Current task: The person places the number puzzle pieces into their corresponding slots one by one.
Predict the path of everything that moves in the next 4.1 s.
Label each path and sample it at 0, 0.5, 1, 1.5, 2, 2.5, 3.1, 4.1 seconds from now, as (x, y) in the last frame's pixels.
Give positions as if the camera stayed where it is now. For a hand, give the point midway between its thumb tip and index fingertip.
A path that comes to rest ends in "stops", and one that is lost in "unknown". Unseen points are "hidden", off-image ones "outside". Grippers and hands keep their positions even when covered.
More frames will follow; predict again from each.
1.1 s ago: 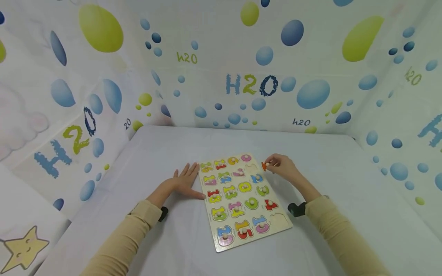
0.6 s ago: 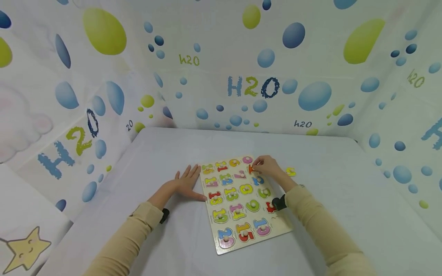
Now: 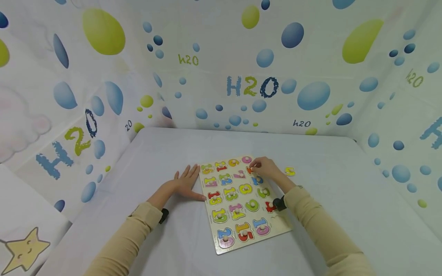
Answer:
yellow number 5 puzzle piece: (290, 171) (290, 171) (290, 171) (290, 172) (290, 174) (293, 179) (282, 201) (277, 222)
right hand: (246, 168) (247, 166) (283, 160) (288, 169) (286, 173) (289, 179) (279, 200) (271, 220)

